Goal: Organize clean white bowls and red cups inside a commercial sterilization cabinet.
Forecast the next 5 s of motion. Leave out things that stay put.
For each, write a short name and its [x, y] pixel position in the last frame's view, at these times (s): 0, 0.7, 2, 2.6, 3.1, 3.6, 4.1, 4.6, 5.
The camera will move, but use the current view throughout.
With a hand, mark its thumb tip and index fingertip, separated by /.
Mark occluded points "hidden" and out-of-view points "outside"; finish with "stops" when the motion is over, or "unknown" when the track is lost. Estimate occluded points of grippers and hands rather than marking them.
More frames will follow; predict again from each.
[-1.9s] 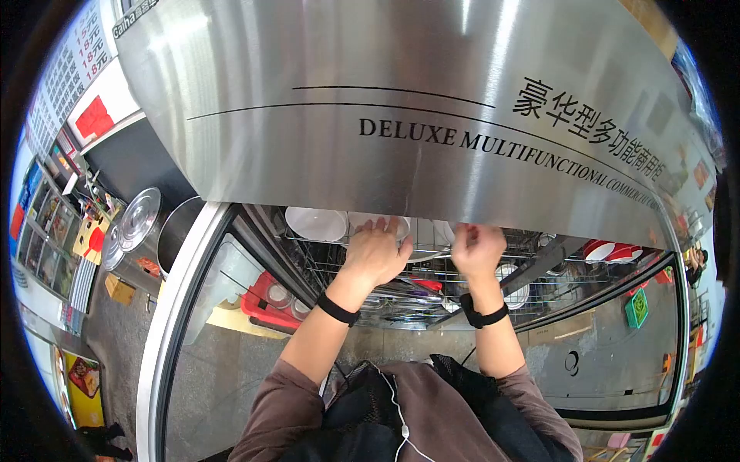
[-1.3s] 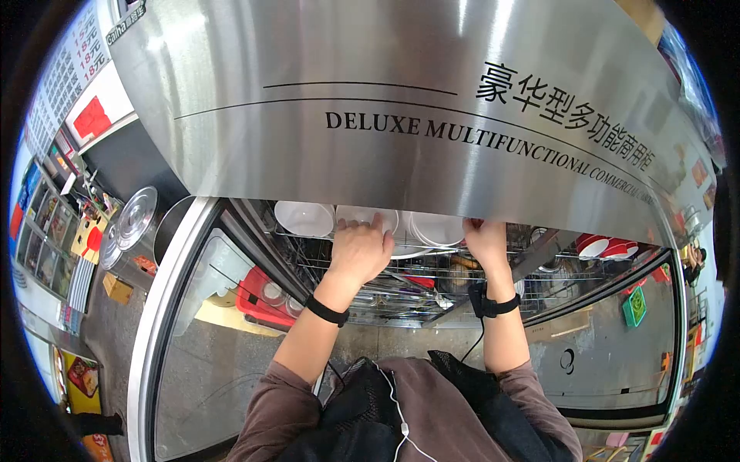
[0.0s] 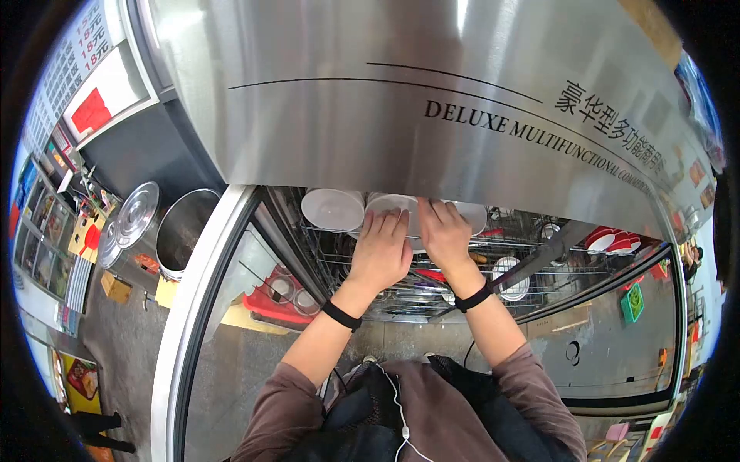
large white bowl: [465, 216] [456, 221] [442, 183] [450, 181] [448, 180] [449, 203] [449, 226] [455, 218] [463, 213]
left hand: [408, 245]/[403, 212] [450, 248]/[452, 219] [455, 216]/[447, 192] [468, 226]/[460, 209] [471, 221]/[464, 204] [476, 239]/[473, 220] [456, 260]/[461, 239] [457, 255]/[457, 234] [460, 245]/[449, 236]
right hand: [423, 215]/[421, 197] [481, 216]/[484, 214] [480, 208]/[483, 196] [481, 208]/[483, 201] [478, 209]/[473, 208] [477, 218]/[477, 217] [474, 208]/[480, 210] [482, 222]/[489, 221] [566, 280]/[572, 282]

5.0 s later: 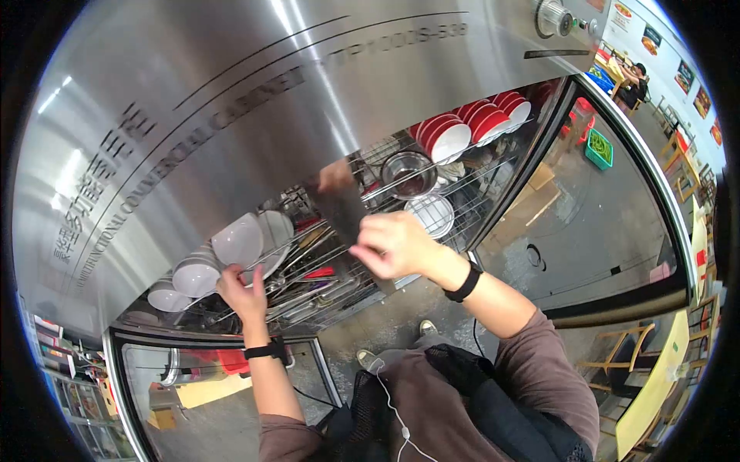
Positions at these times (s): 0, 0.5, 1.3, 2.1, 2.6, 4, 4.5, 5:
red bowl with white inside: [449, 141] [445, 140] [418, 151] hidden hidden hidden hidden hidden
red bowl with white inside: hidden hidden [448, 130] [448, 130] [448, 130] [448, 130] [448, 130] [433, 135]
right hand: [359, 251]/[371, 247] [452, 126]/[442, 131] [429, 145]/[425, 148] [318, 150]/[319, 135] [360, 175]/[373, 164] [353, 153]/[349, 138] [353, 154]/[348, 137] [420, 148]/[433, 146]

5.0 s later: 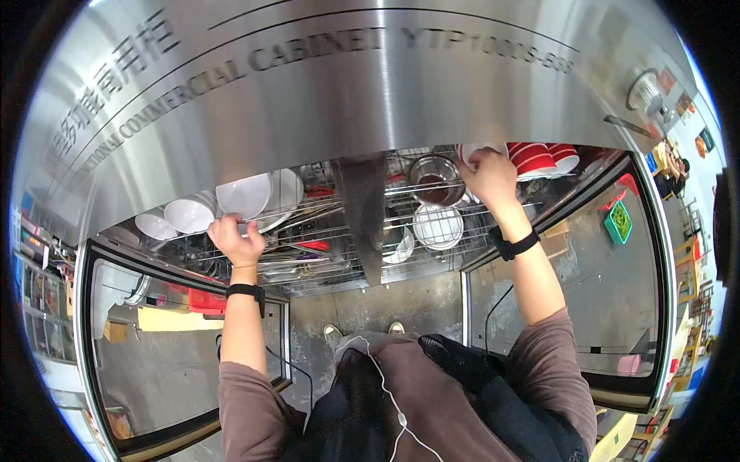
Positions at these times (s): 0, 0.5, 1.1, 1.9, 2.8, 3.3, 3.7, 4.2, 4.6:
red bowl with white inside: [535, 165] [535, 165] [535, 165] [536, 167] [538, 169] [334, 178] [312, 192] [315, 185] [315, 185]
right hand: [461, 161]/[474, 164] [475, 150]/[477, 143] [419, 131]/[419, 119] [544, 165]/[540, 173] [541, 173]/[539, 165] [393, 176]/[389, 166] [372, 172]/[373, 155] [408, 161]/[411, 157] [521, 158]/[522, 160]

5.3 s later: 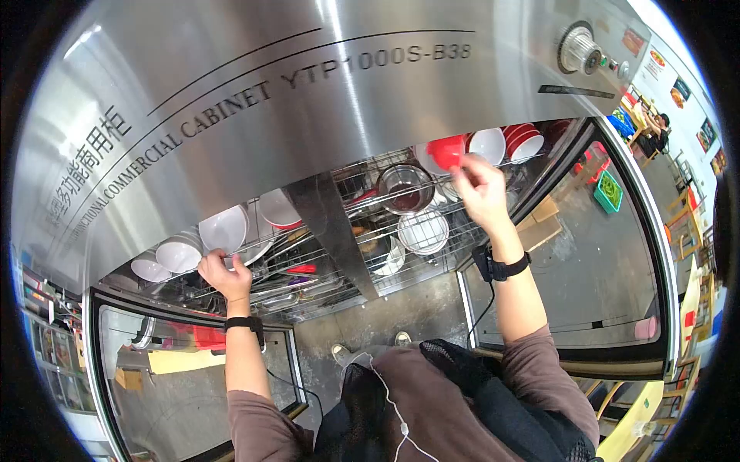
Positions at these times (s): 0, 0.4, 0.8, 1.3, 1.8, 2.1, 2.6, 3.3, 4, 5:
red bowl with white inside: [446, 152] [363, 193] [364, 195] [344, 187] stops
red bowl with white inside: [487, 147] [487, 147] [487, 147] [488, 144] [490, 139] [406, 163] [383, 177] [391, 171] stops
red bowl with white inside: [526, 147] [526, 147] [526, 147] [526, 147] [526, 147] [526, 147] [526, 147] [527, 142] [495, 141] hidden
right hand: [454, 169]/[452, 162] [365, 199]/[358, 192] [356, 196]/[359, 187] [469, 154]/[471, 153] [486, 152]/[489, 147] [416, 193]/[416, 180] [401, 186]/[396, 179] [515, 141]/[516, 145] [492, 159]/[491, 154] [325, 142]/[329, 132]

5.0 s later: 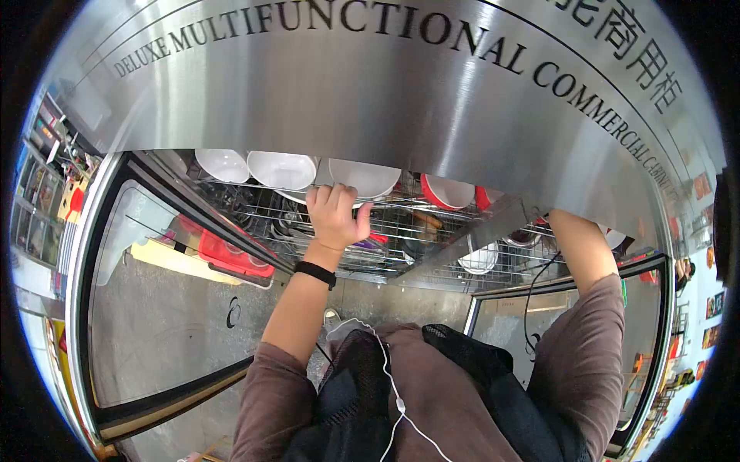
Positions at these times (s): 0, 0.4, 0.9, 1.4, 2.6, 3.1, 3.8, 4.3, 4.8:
left hand: [367, 203]/[353, 196] [367, 203]/[351, 197] [364, 200]/[351, 195] [363, 199]/[352, 195] [357, 202]/[353, 196] [351, 199]/[351, 196] [353, 200]/[352, 195] stops
right hand: [517, 154]/[522, 146] [529, 173]/[534, 167] [615, 227]/[614, 232] [623, 236]/[624, 232] [544, 180]/[548, 170] [607, 240]/[611, 235] [604, 232]/[606, 225] [563, 179]/[569, 168] [560, 195]/[568, 185]

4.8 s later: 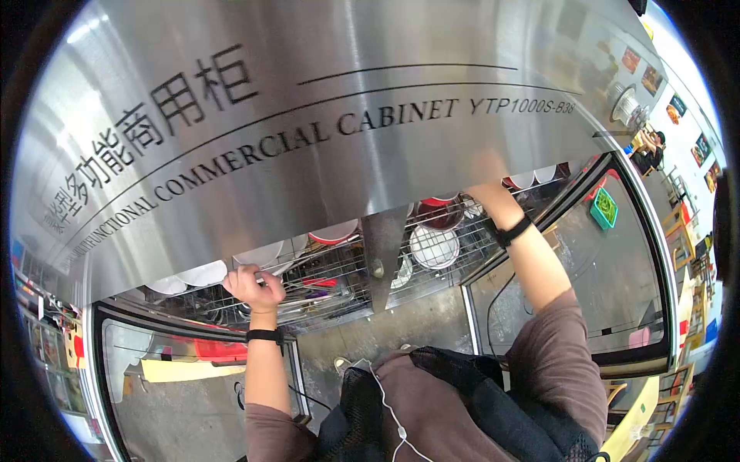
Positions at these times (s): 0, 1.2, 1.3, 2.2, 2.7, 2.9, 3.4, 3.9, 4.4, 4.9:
red bowl with white inside: hidden [490, 178] [490, 178] [488, 180] [410, 210] [408, 212] [408, 201] [408, 201] hidden hidden
red bowl with white inside: hidden hidden hidden hidden hidden hidden hidden [478, 172] [406, 195] [330, 221]
right hand: [455, 165]/[460, 149] [453, 193]/[455, 185] [448, 198]/[449, 189] [476, 174]/[478, 165] [422, 218]/[414, 210] [417, 224]/[406, 213] [458, 143]/[462, 126] [470, 161]/[470, 153] [409, 185]/[410, 174] [395, 183]/[396, 172]

